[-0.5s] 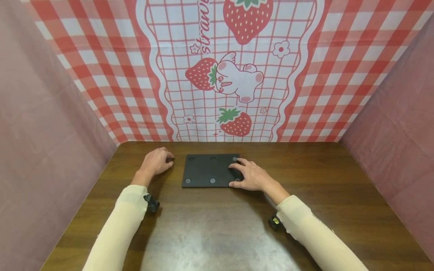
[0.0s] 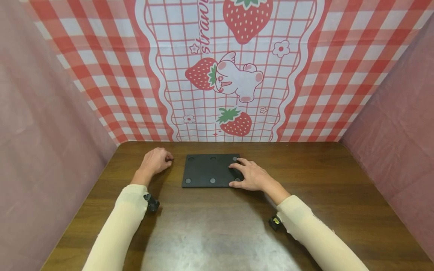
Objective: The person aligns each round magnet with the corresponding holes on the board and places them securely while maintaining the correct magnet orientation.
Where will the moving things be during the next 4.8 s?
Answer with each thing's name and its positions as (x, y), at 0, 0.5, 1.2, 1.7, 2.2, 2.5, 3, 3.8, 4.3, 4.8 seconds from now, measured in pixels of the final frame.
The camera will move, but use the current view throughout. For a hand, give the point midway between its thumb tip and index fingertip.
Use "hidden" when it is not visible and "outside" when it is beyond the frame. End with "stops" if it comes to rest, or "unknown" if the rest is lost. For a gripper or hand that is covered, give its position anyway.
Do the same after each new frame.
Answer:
small round gray magnet: (170, 160) (171, 161) (174, 158) (183, 158) (187, 157) (191, 158) stops
left hand: (177, 160) (177, 161) (180, 159) (187, 158) (192, 156) (196, 157) (197, 158) (197, 159) (196, 161) (190, 161)

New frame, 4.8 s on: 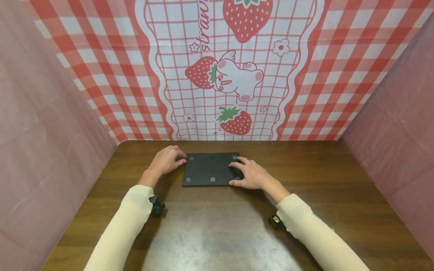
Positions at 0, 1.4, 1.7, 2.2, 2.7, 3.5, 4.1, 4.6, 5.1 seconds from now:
left hand: (190, 160) (168, 158) (163, 159) (158, 165) (155, 170) (153, 171) (152, 171) (153, 168) (156, 166)

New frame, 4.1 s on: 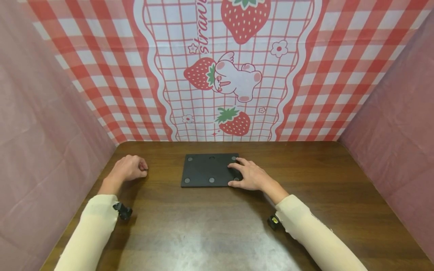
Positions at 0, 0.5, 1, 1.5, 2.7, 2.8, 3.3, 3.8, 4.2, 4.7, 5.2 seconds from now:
small round gray magnet: (146, 171) (146, 168) (150, 167) (155, 166) (170, 162) (171, 161) (177, 160) (183, 158) (188, 157) (194, 157) (201, 157)
left hand: (151, 172) (152, 169) (155, 167) (160, 167) (176, 161) (176, 161) (183, 160) (189, 158) (194, 158) (199, 157) (206, 157)

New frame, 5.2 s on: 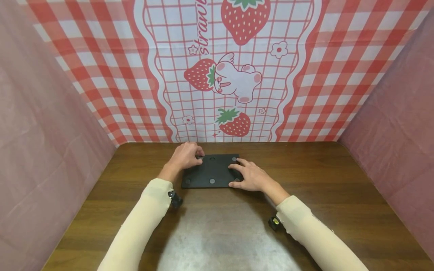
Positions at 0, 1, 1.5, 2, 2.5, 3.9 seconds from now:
small round gray magnet: (201, 158) (210, 158) stops
left hand: (206, 158) (215, 158) (218, 158) (218, 158) (219, 159) (212, 157)
right hand: (232, 175) (232, 175) (232, 175) (232, 175) (232, 175) (240, 170)

